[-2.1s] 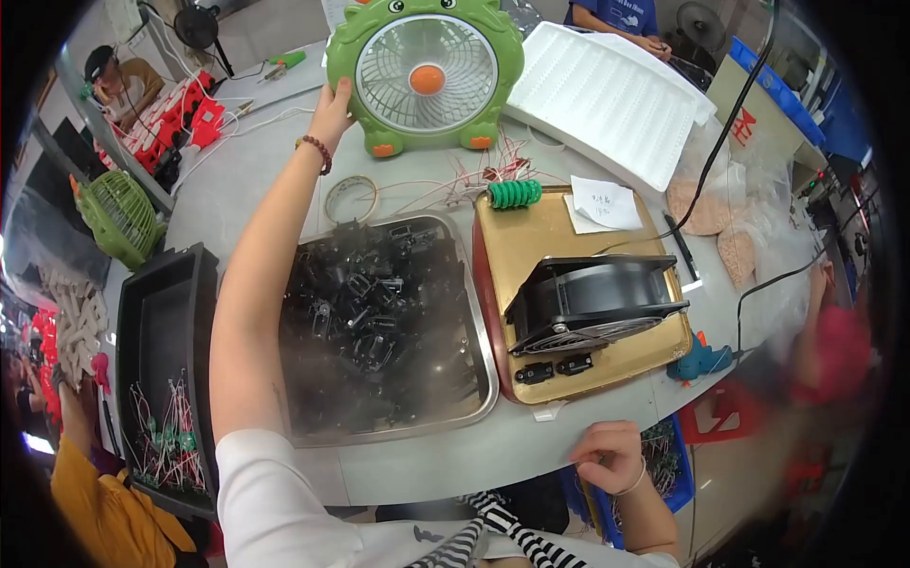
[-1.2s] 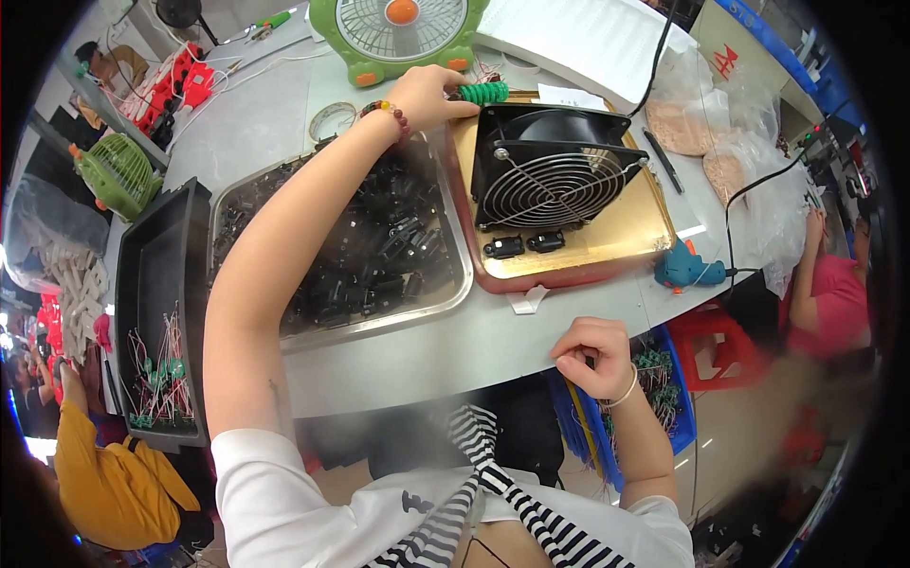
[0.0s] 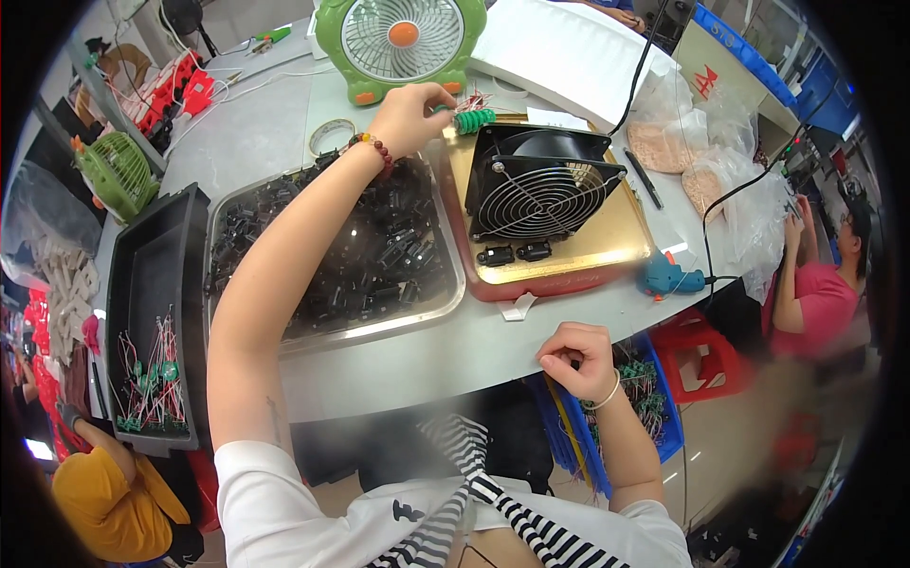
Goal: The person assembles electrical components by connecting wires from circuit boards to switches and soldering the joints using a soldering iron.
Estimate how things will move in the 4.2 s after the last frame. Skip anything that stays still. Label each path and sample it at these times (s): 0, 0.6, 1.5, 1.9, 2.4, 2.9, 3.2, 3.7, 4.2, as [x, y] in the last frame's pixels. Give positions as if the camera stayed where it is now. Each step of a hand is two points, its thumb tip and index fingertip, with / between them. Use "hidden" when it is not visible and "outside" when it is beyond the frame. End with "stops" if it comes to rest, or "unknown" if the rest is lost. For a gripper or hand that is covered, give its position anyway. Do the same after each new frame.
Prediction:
green cartoon desk fan with orange hub: [402, 34] [402, 34] [402, 37] [405, 40] [261, 80] [190, 112] [188, 118] stops
green circuit board with red and white wires: [452, 116] [246, 85] [547, 390] [567, 390] [558, 389] [558, 388] [560, 390] [558, 388] [570, 393]
left hand: [448, 114]/[448, 105] [200, 28]/[197, 11] [365, 102]/[341, 88] [374, 101]/[360, 90] [252, 145]/[238, 141] [198, 178]/[179, 185] [198, 181]/[170, 194] [150, 179]/[136, 178] [563, 400]/[564, 365]
right hand: [543, 358]/[546, 359] [543, 359]/[543, 357] [567, 347]/[559, 350] [573, 343]/[565, 354] [581, 339]/[569, 351] [585, 334]/[571, 346] [585, 335]/[572, 346] [569, 343]/[559, 348] [601, 346]/[585, 339]

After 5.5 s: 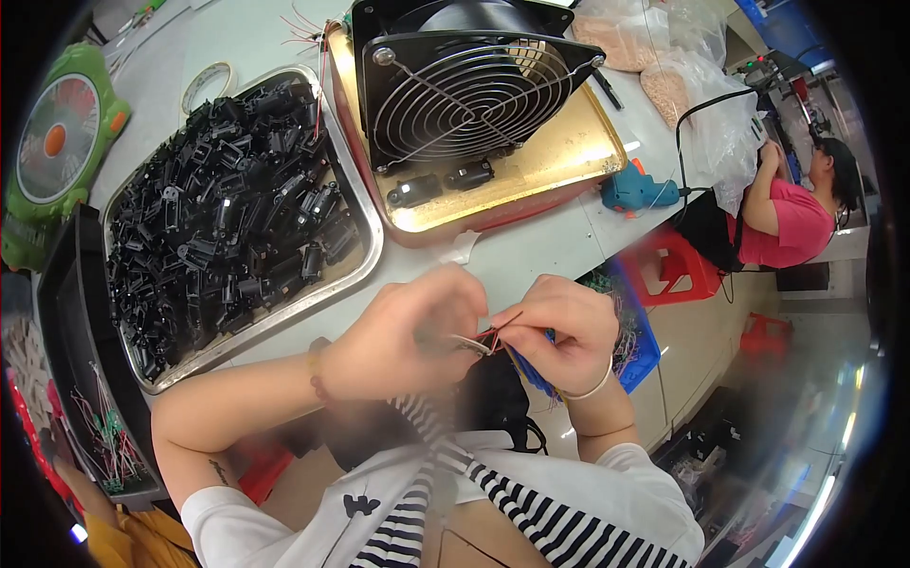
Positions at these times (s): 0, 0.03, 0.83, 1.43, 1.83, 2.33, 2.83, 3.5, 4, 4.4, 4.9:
green circuit board with red and white wires: [483, 341] [483, 342] [483, 346] [480, 331] [484, 333] [491, 372] [494, 329] [411, 298] [387, 248] [398, 270] [354, 216]
left hand: [464, 359]/[480, 333] [462, 363]/[483, 340] [480, 337]/[471, 362] [470, 346]/[477, 327] [468, 349]/[471, 327] [476, 392]/[479, 367] [478, 348]/[482, 330] [436, 309]/[435, 299] [415, 263]/[412, 257] [425, 282]/[422, 277] [382, 216]/[375, 216]
right hand: [499, 331]/[499, 320] [496, 333]/[497, 322] [490, 345]/[488, 324] [482, 336]/[478, 329] [478, 342]/[479, 336] [466, 353]/[464, 347] [498, 326]/[494, 309] [474, 321]/[473, 307] unknown

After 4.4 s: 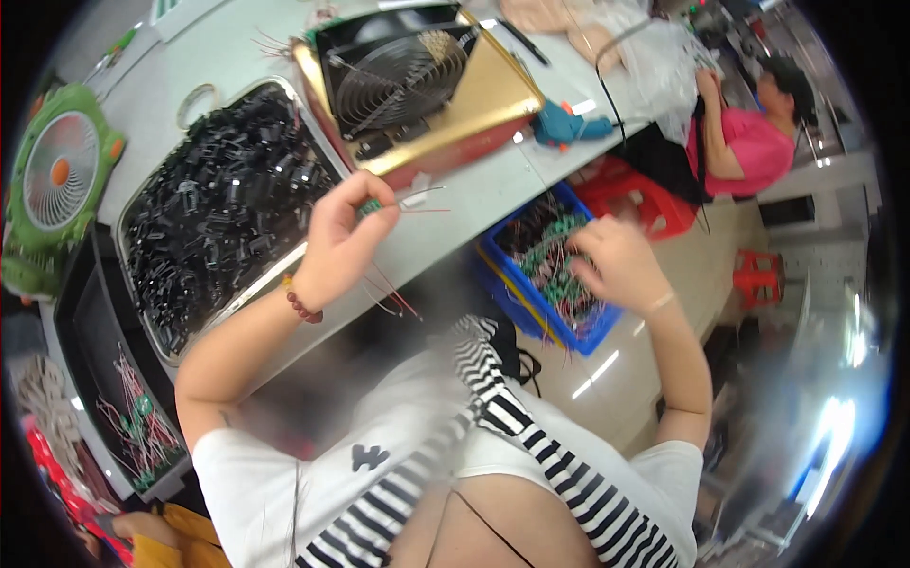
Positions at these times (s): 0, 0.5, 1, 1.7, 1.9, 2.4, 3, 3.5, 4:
green circuit board with red and white wires: [370, 209] [332, 178] [331, 175] [344, 165] stops
teal soldering gun: [566, 125] [557, 128] [657, 229] [482, 261] [486, 260] [489, 261] [481, 257] [475, 264] [469, 261]
left hand: [391, 215]/[389, 212] [353, 174]/[348, 176] [355, 163]/[348, 169] [359, 159]/[349, 168] stops
right hand: [585, 266]/[584, 254] [575, 143]/[558, 101] [642, 244]/[661, 200] [486, 291]/[489, 258] [484, 288]/[497, 255] [482, 291]/[493, 253] [479, 287]/[491, 253] [472, 286]/[487, 259] [469, 291]/[484, 253]

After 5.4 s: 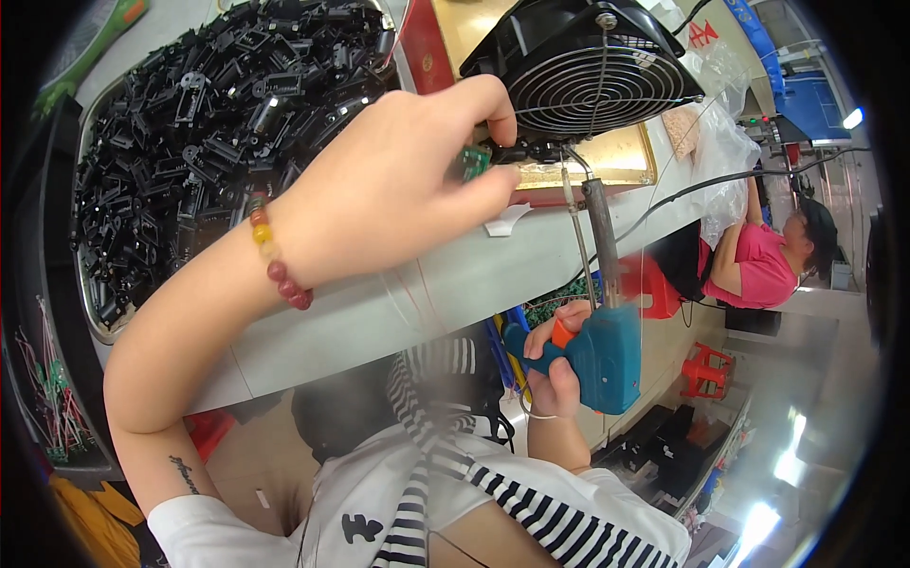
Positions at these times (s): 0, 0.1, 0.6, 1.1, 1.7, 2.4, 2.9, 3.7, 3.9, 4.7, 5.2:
green circuit board with red and white wires: [473, 160] [472, 170] [421, 216] [413, 214] [409, 216] [409, 217] stops
teal soldering gun: [604, 352] [605, 351] [604, 347] [607, 351] [597, 352] [587, 347] stops
left hand: [492, 176]/[480, 145] [492, 183]/[498, 140] [457, 139]/[472, 123] [457, 146]/[462, 130] [451, 148]/[442, 135] [454, 142]/[443, 134] [456, 143]/[444, 134] [458, 142]/[449, 132] [457, 142]/[448, 133] [460, 146]/[451, 138] [470, 151]/[447, 144]
right hand: [550, 365]/[568, 315] [550, 363]/[568, 313] [552, 358]/[564, 308] [551, 363]/[566, 314] [535, 354]/[546, 316] [524, 349]/[535, 328] [517, 345]/[527, 327] [531, 352]/[536, 303] [540, 358]/[555, 299] [528, 350]/[531, 333] [524, 350]/[528, 327]

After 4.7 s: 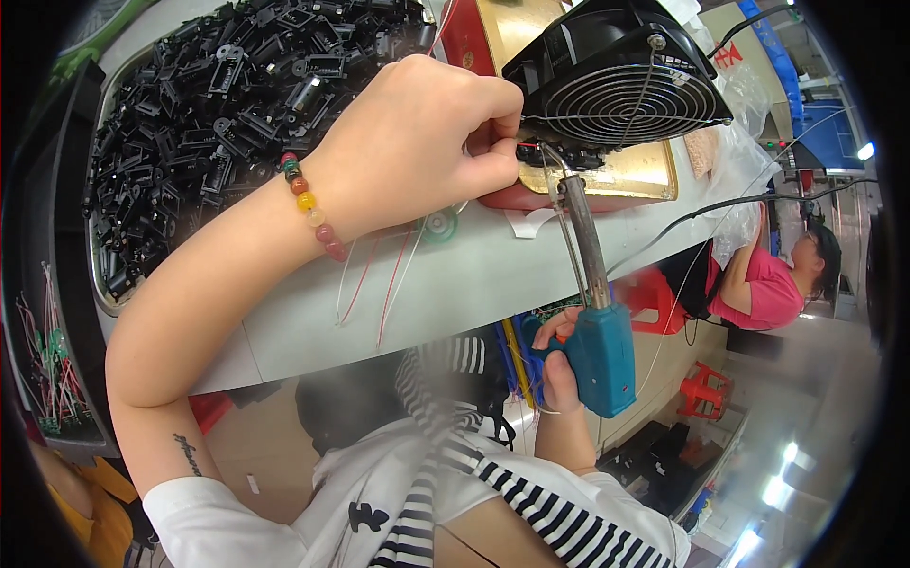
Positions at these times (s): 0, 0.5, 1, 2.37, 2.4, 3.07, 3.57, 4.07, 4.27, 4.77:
right hand: [542, 353]/[546, 337] [537, 353]/[543, 330] [544, 352]/[560, 309] [539, 357]/[558, 313] [538, 357]/[558, 312] [530, 355]/[560, 302] [541, 361]/[564, 308] [550, 369]/[575, 308] stops

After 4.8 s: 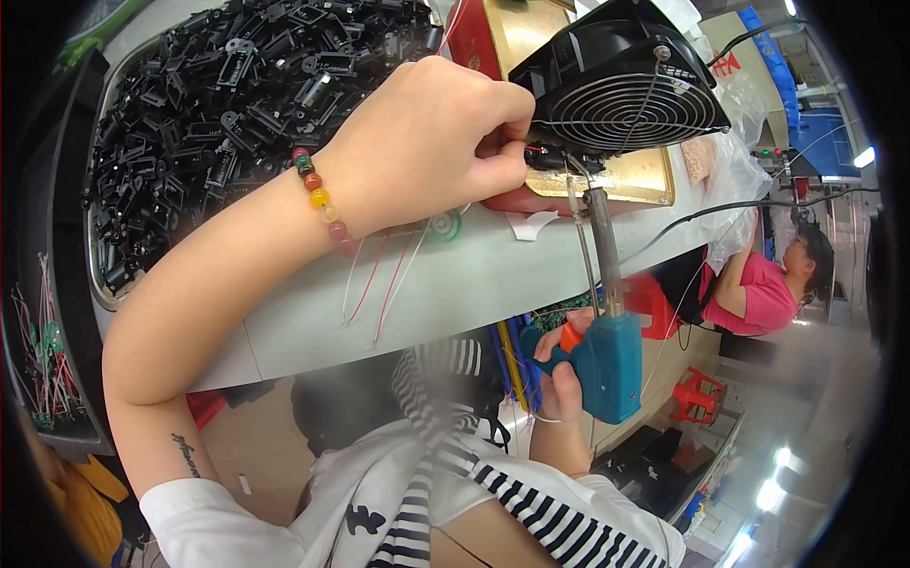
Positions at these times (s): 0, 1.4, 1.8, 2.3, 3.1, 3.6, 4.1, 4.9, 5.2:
green circuit board with red and white wires: [444, 220] hidden hidden [70, 340] hidden hidden hidden hidden hidden
teal soldering gun: [609, 364] [610, 352] [613, 341] [603, 328] [600, 366] [607, 367] [613, 356] stops
right hand: [552, 369]/[575, 313] [578, 357]/[584, 313] [573, 349]/[579, 301] [562, 339]/[569, 281] [563, 365]/[572, 325] [578, 365]/[584, 324] [589, 352]/[592, 320] [589, 361]/[590, 323] [584, 354]/[586, 317]

